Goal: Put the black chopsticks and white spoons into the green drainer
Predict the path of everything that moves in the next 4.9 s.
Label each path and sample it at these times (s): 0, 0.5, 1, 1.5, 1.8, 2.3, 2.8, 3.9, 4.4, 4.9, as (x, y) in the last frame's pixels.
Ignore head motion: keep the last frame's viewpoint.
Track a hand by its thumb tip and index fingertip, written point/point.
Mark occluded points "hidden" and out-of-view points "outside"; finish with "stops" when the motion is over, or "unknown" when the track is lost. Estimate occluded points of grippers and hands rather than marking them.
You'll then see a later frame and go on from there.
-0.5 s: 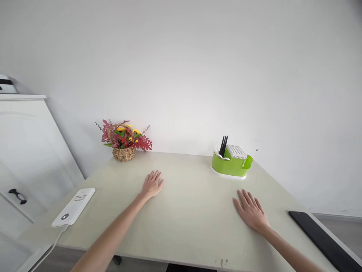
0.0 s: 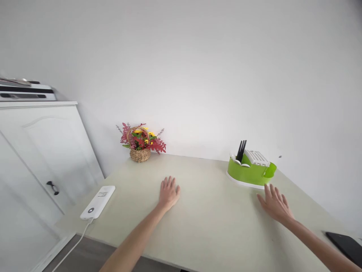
green and white drainer: (250, 172) (250, 172) (246, 173) (237, 171) (225, 168) (209, 168) (207, 174) (210, 187) stops
left hand: (177, 187)/(174, 179) (179, 190)/(175, 182) (178, 190)/(176, 182) (179, 190)/(176, 183) (179, 190)/(176, 183) (179, 191)/(175, 183) (179, 191)/(175, 183) (179, 191)/(177, 183) (192, 149)/(191, 150) (204, 146)/(204, 152)

